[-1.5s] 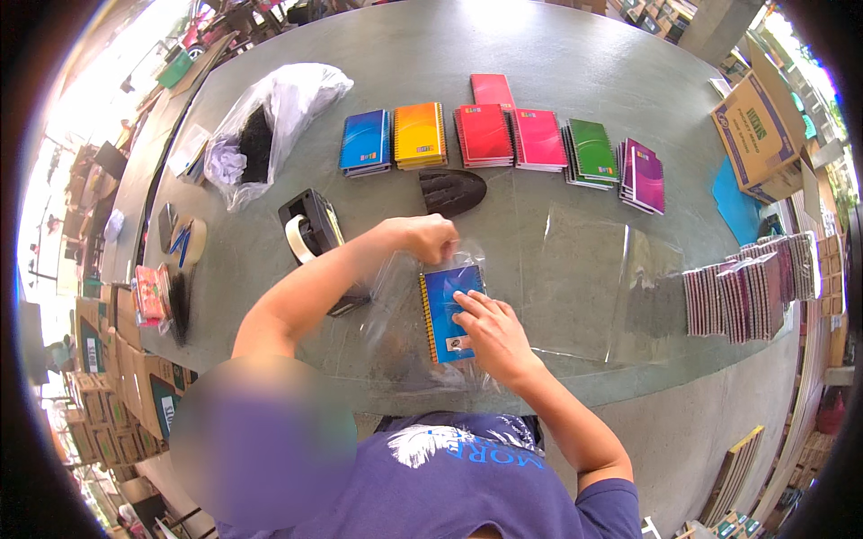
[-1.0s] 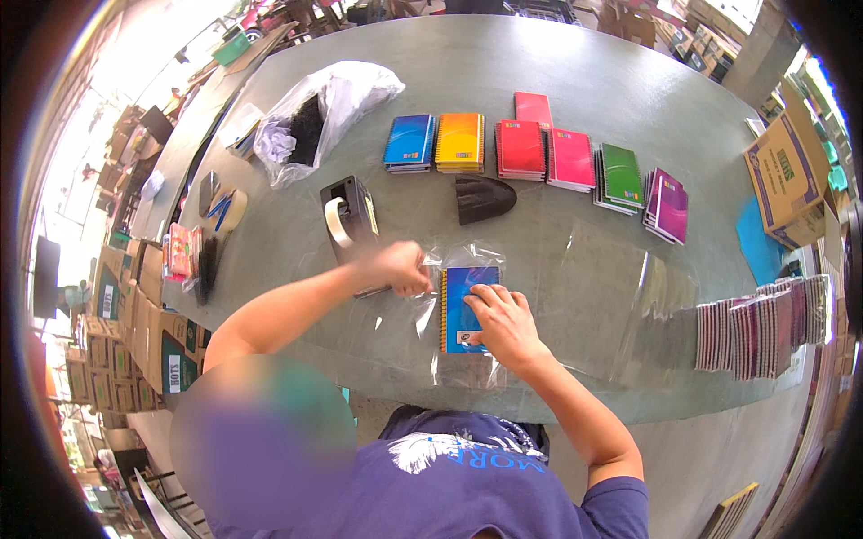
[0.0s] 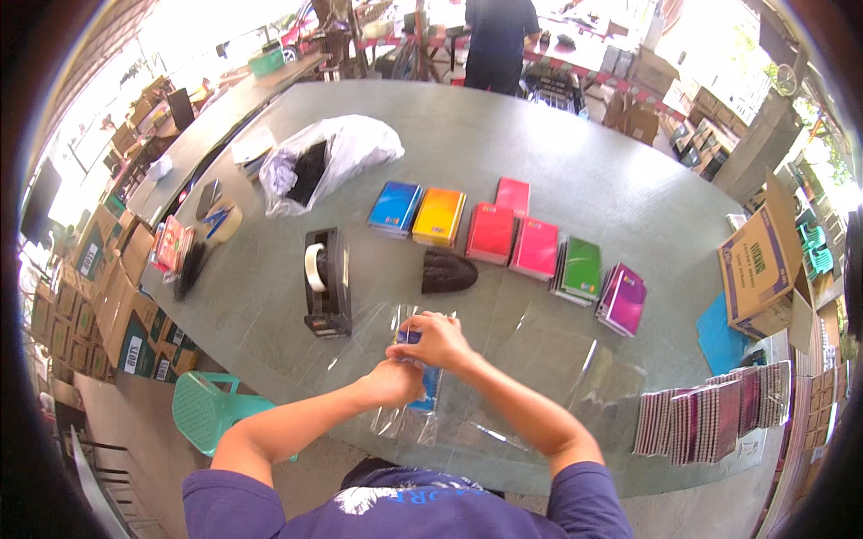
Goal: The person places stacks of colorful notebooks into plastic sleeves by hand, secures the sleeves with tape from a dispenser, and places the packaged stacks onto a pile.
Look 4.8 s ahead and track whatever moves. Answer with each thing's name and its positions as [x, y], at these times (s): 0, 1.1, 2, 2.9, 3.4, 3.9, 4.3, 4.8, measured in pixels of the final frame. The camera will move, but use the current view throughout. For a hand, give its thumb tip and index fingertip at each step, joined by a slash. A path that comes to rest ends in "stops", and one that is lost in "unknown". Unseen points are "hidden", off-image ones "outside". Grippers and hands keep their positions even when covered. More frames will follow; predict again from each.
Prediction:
left hand: [419, 389]/[413, 379] [328, 323]/[329, 333] [411, 383]/[394, 337] [405, 405]/[389, 373] [388, 423]/[420, 426] [425, 377]/[426, 371] [420, 389]/[414, 358] [409, 395]/[419, 370]
right hand: [391, 356]/[405, 332] [428, 386]/[431, 367] [437, 387]/[467, 344] [442, 413]/[474, 386] [441, 410]/[430, 387] [435, 405]/[423, 392] [424, 402]/[432, 373] [441, 391]/[438, 380]

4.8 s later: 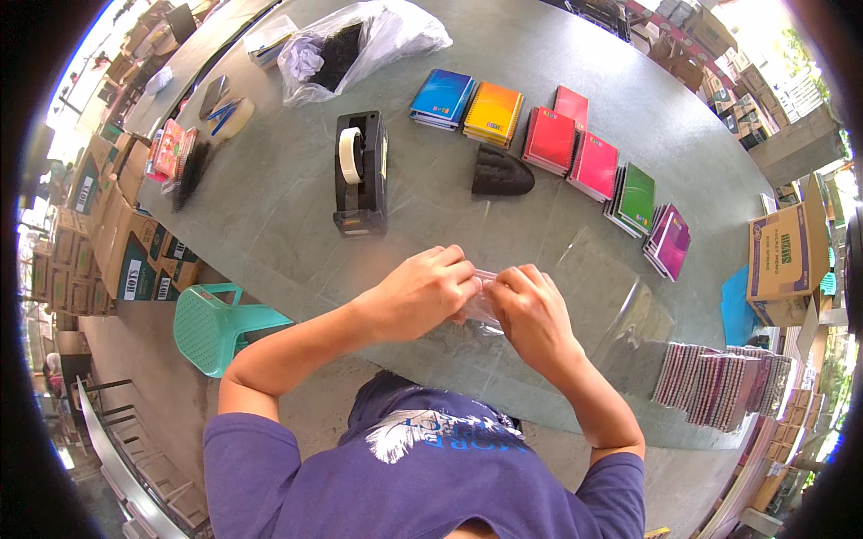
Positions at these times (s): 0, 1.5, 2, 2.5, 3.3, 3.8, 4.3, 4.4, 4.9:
stack of spiral notebooks with blue cover in clear wrap: [481, 299] [478, 287] [480, 288] [476, 284] [476, 285] [469, 283] [482, 291] [475, 290] [496, 290]
left hand: [459, 313]/[474, 284] [465, 297]/[476, 260] [465, 283]/[478, 264] [444, 314]/[461, 298] [352, 195]/[348, 205] [464, 302]/[460, 319] [467, 337]/[451, 335] [484, 375]/[480, 363] [498, 325]/[482, 244]
right hand: [494, 310]/[492, 297] [475, 325]/[503, 258] [492, 296]/[495, 271] [480, 331]/[477, 307] [477, 309]/[482, 309] [471, 308]/[482, 271] [485, 269]/[486, 233] [456, 287]/[460, 228] [492, 319]/[509, 267]

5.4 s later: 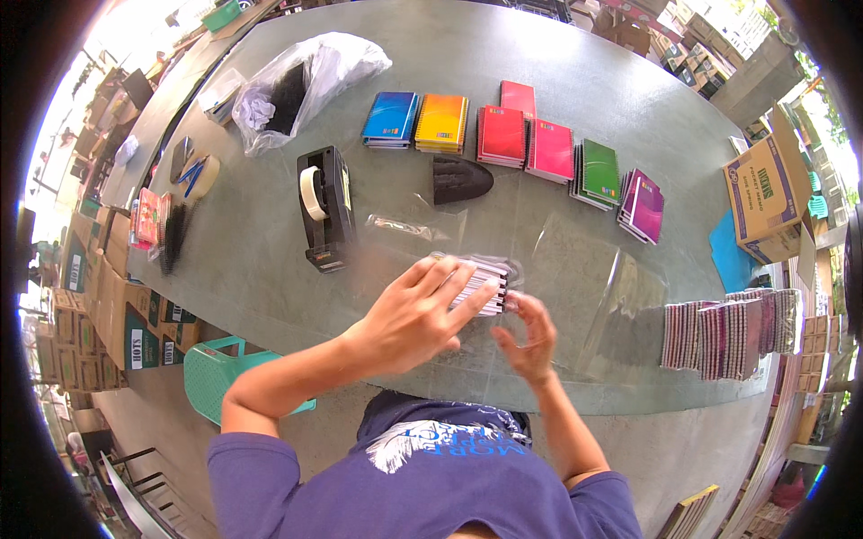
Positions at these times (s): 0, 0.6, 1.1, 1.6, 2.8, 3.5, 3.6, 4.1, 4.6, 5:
stack of spiral notebooks with blue cover in clear wrap: [477, 287] [467, 286] [466, 292] [468, 289] [462, 286] [460, 290] [458, 290] [465, 285] [476, 293] [544, 329]
left hand: [463, 334]/[479, 289] [432, 278]/[435, 274] [459, 276]/[469, 268] [457, 321]/[449, 242] [445, 328]/[459, 302] [318, 223]/[317, 234] [321, 261]/[330, 274] [458, 312]/[460, 321] [450, 318]/[433, 272] [520, 357]/[553, 296]
right hand: [496, 329]/[512, 300] [485, 324]/[470, 299] [478, 324]/[468, 302] [472, 319]/[475, 306] [481, 318]/[472, 280] [480, 309]/[466, 279] [479, 306]/[464, 276] [476, 309]/[470, 270] [469, 296]/[477, 269] [551, 329]/[557, 313]

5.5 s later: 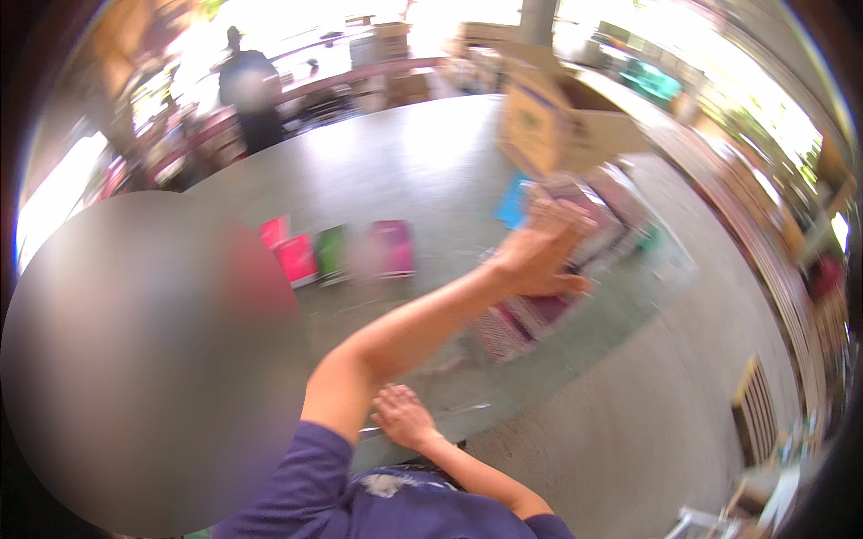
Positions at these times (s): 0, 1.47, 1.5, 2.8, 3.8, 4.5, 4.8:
bunch of assorted colorful spiral notebooks: hidden [303, 321] [299, 322] [341, 339] [380, 327] [379, 335] [444, 313]
left hand: [582, 286]/[588, 223] [223, 305]/[219, 298] [212, 310]/[206, 304] [281, 286]/[278, 272] [309, 283]/[312, 261] [363, 391]/[370, 370] [352, 423]/[362, 409]
right hand: [375, 417]/[373, 396] [305, 304]/[304, 306] [303, 304]/[301, 307] [336, 330]/[344, 328] [383, 312]/[380, 319] [385, 325]/[376, 327] [452, 312]/[436, 302]

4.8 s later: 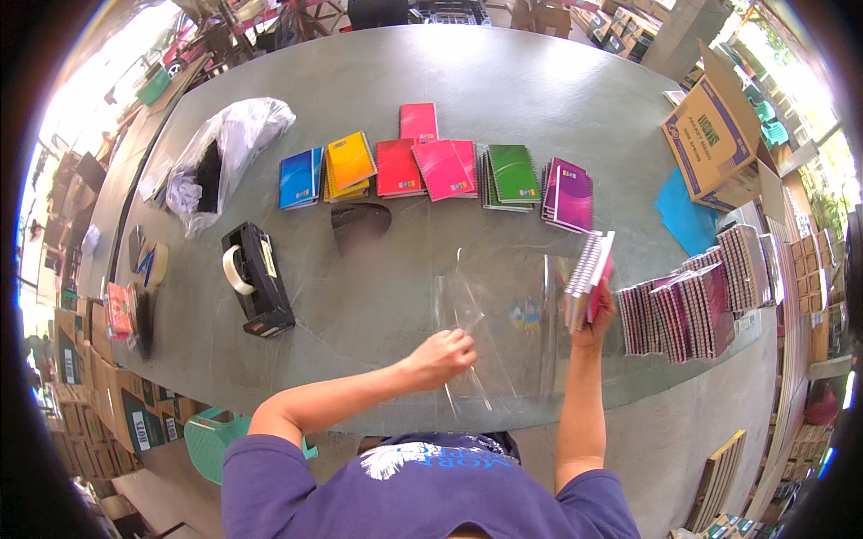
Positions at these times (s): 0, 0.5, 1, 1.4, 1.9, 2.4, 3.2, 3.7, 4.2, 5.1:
bunch of assorted colorful spiral notebooks: [589, 280] [486, 303] [474, 301] [537, 293] [574, 303] [580, 307] [532, 285] [550, 310] [576, 315] [482, 319]
black rounded weight: [360, 226] [360, 226] [398, 278] [401, 284] [401, 284] [401, 284] [401, 284] [401, 284] [401, 284] [372, 295]
clear plastic sheet: [475, 340] [385, 341] [388, 383] stops
left hand: [454, 368]/[470, 355] [337, 336]/[343, 328] [392, 317]/[392, 286] [506, 215]/[501, 197] [553, 320]/[559, 309] [564, 308]/[571, 288] [432, 195]/[450, 177] [575, 245]/[578, 235] [547, 354]/[564, 345] [395, 318]/[396, 286]
right hand: [599, 283]/[584, 266] [501, 297]/[481, 285] [494, 297]/[471, 283] [547, 295]/[537, 281] [582, 304]/[565, 296] [598, 301]/[575, 294] [550, 285]/[534, 277] [571, 311]/[553, 296] [597, 320]/[572, 301] [516, 315]/[476, 291]

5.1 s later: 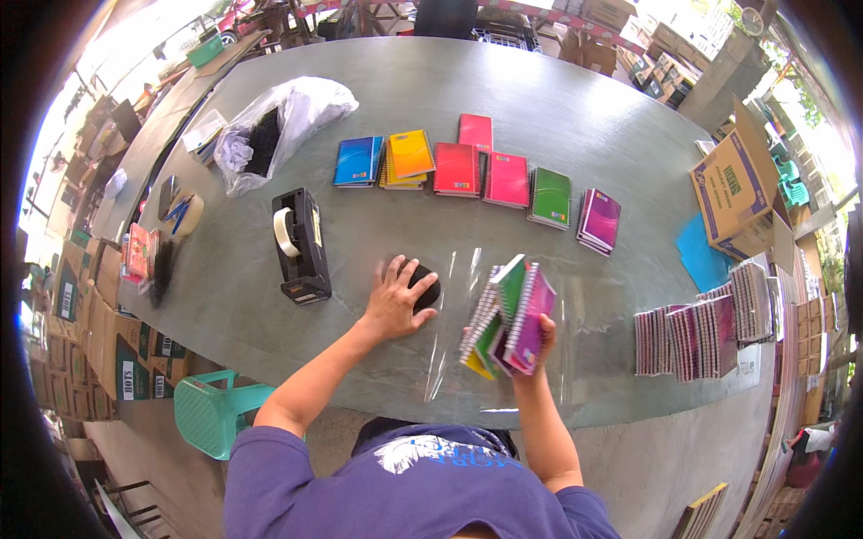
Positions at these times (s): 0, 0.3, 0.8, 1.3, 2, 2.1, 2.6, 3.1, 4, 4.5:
bunch of assorted colorful spiral notebooks: [514, 318] [502, 332] [540, 321] [446, 338] [424, 339] [425, 346] [423, 335] [453, 347] [446, 351] [445, 349]
black rounded weight: [413, 282] [361, 247] [350, 237] stops
left hand: [428, 309]/[435, 278] [373, 271]/[373, 240] [422, 324]/[428, 299] [420, 361]/[413, 317] [374, 342]/[382, 330] [367, 345]/[373, 331] [418, 375]/[393, 310] [440, 376]/[428, 324] [439, 376]/[427, 323] [471, 350]/[482, 320]
right hand: [547, 318]/[511, 292] [528, 329]/[505, 314] [569, 321]/[549, 308] [479, 294]/[473, 279] [431, 372]/[446, 315] [434, 375]/[443, 317] [409, 372]/[438, 311] [435, 380]/[462, 323] [438, 368]/[456, 328] [440, 376]/[487, 339]

